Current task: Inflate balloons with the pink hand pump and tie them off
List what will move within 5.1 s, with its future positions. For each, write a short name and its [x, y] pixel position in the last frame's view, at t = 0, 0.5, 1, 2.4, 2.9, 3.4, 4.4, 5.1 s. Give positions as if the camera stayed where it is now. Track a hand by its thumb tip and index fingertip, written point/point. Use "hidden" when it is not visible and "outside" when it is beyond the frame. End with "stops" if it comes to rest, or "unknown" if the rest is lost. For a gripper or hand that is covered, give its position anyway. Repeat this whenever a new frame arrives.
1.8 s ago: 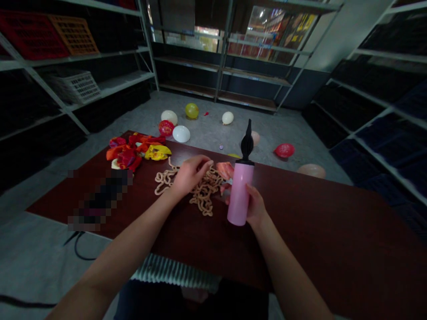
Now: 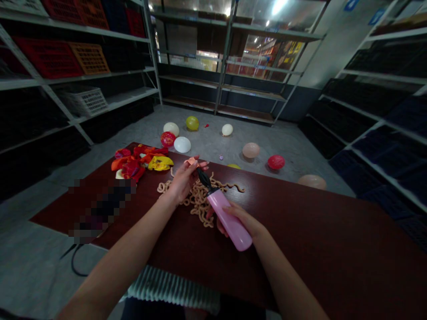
pink hand pump: [227, 216] [227, 215] [227, 214] [214, 201] [213, 198] [206, 196] [212, 193] [205, 193]
peach balloon: [193, 163] [196, 165] [198, 164] [146, 155] [160, 165] [156, 166] [123, 163] [151, 165]
left hand: [197, 162]/[199, 156] [202, 162]/[205, 159] [201, 160]/[211, 164] [150, 151]/[158, 161] [173, 158]/[177, 175] [169, 157]/[178, 176] [141, 152]/[151, 166] [169, 158]/[176, 173]
right hand: [222, 208]/[212, 204] [222, 206]/[213, 203] [221, 206]/[214, 203] [215, 217]/[215, 195] [216, 207]/[220, 193] [207, 206]/[212, 187] [219, 201]/[226, 190] [210, 204]/[218, 190]

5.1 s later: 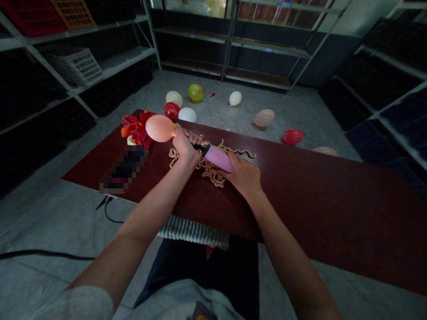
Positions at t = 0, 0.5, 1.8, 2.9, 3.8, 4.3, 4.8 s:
pink hand pump: [216, 157] [219, 154] [219, 154] [235, 155] [215, 154] [222, 151] [230, 150]
peach balloon: [160, 128] [134, 126] [153, 131] [139, 132] [149, 131] [129, 128] [128, 129]
left hand: [178, 122]/[186, 137] [158, 117]/[160, 128] [178, 127]/[179, 135] [164, 122]/[165, 134] [174, 125]/[175, 136] [153, 119]/[155, 129] [150, 119]/[152, 129]
right hand: [220, 168]/[228, 155] [232, 166]/[237, 153] [243, 152]/[236, 156] [268, 153]/[260, 154] [223, 164]/[227, 155] [237, 163]/[242, 149] [245, 159]/[252, 149]

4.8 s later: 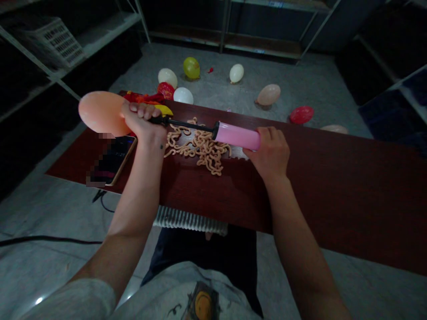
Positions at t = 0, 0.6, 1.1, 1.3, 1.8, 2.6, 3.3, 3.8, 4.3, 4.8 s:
pink hand pump: [227, 134] [214, 141] [221, 135] [229, 134] [218, 138] [213, 141] [225, 136] [211, 141] [212, 140] [227, 135]
peach balloon: [104, 114] [129, 109] [99, 109] [90, 111] [92, 107] [117, 111] [80, 106] [118, 99] [113, 107] [76, 110]
left hand: [131, 101]/[133, 113] [161, 100]/[167, 117] [132, 94]/[143, 109] [127, 101]/[129, 111] [128, 98]/[136, 110] [156, 102]/[159, 117] [110, 96]/[123, 109] [158, 100]/[164, 117] [156, 104]/[159, 117] [125, 100]/[127, 113]
right hand: [245, 144]/[253, 132] [227, 152]/[235, 142] [240, 146]/[251, 136] [247, 143]/[256, 132] [235, 151]/[242, 139] [225, 152]/[233, 138] [241, 146]/[248, 135] [220, 154]/[229, 143] [223, 151]/[231, 138] [246, 143]/[255, 128]

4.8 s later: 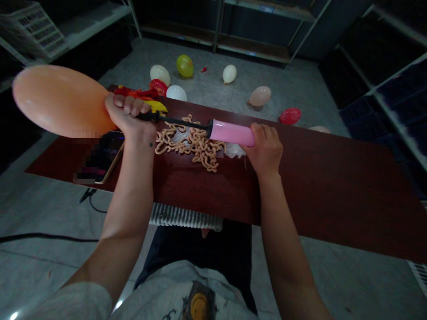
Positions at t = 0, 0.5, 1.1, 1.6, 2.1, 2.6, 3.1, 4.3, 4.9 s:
pink hand pump: [222, 132] [215, 135] [207, 137] [218, 134] [220, 134] [210, 140] [214, 136] [208, 140] [213, 136]
peach balloon: [61, 101] [78, 100] [110, 99] [84, 104] [68, 99] [97, 87] [90, 101] [104, 96] [88, 103]
left hand: [116, 93]/[118, 106] [120, 94]/[128, 108] [154, 102]/[159, 113] [130, 97]/[133, 108] [112, 92]/[119, 106] [152, 91]/[163, 114] [143, 98]/[145, 110] [157, 96]/[161, 117] [141, 95]/[143, 110]
right hand: [240, 140]/[248, 126] [228, 146]/[237, 135] [217, 147]/[226, 135] [235, 143]/[245, 131] [232, 145]/[241, 135] [216, 152]/[224, 140] [227, 145]/[236, 134] [216, 153]/[224, 141] [226, 148]/[235, 135]

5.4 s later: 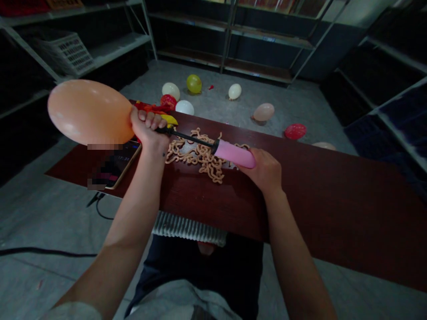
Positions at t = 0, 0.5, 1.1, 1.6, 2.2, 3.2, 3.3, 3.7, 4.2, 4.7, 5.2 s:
pink hand pump: [225, 151] [216, 152] [216, 149] [229, 147] [217, 152] [227, 147] [229, 146] [219, 149] [214, 150] [221, 148] [232, 150]
peach balloon: [91, 113] [124, 104] [113, 109] [91, 112] [122, 104] hidden hidden [109, 110] [111, 103] [101, 111] [85, 113]
left hand: [130, 101]/[141, 120] [165, 107]/[176, 128] [159, 111]/[166, 123] [131, 107]/[139, 117] [158, 109]/[164, 124] unknown
right hand: [237, 161]/[247, 150] [220, 164]/[230, 156] [225, 160]/[235, 149] [242, 158]/[254, 146] [223, 165]/[236, 155] [241, 157]/[253, 147] [243, 157]/[254, 146] [229, 163]/[239, 151] [220, 163]/[230, 150] [235, 158]/[245, 148] [243, 159]/[252, 151]

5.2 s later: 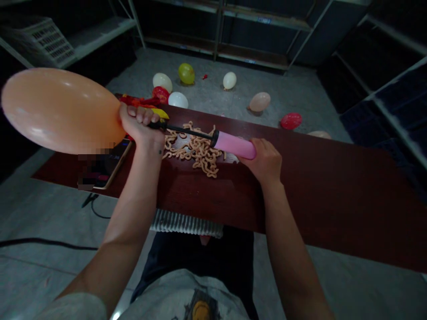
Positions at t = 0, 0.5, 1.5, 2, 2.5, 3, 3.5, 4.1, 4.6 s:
pink hand pump: [225, 143] [212, 149] [227, 141] [210, 144] [206, 142] [221, 141] [217, 143] [208, 145] [216, 145]
peach balloon: [63, 111] [103, 104] [53, 105] [99, 102] [91, 101] [57, 106] [75, 107] [93, 96] [90, 105]
left hand: [127, 103]/[132, 116] [165, 104]/[168, 126] [121, 102]/[128, 117] [140, 105]/[147, 123] [151, 106]/[158, 122] [123, 102]/[132, 118] [131, 105]/[142, 118] [152, 106]/[162, 124] [152, 106]/[157, 123]
right hand: [237, 152]/[247, 143] [215, 160]/[225, 151] [241, 149]/[251, 140] [219, 156]/[230, 146] [214, 154]/[225, 142] [232, 153]/[243, 142] [230, 153]/[238, 142] [213, 156]/[224, 147] [227, 154]/[236, 141]

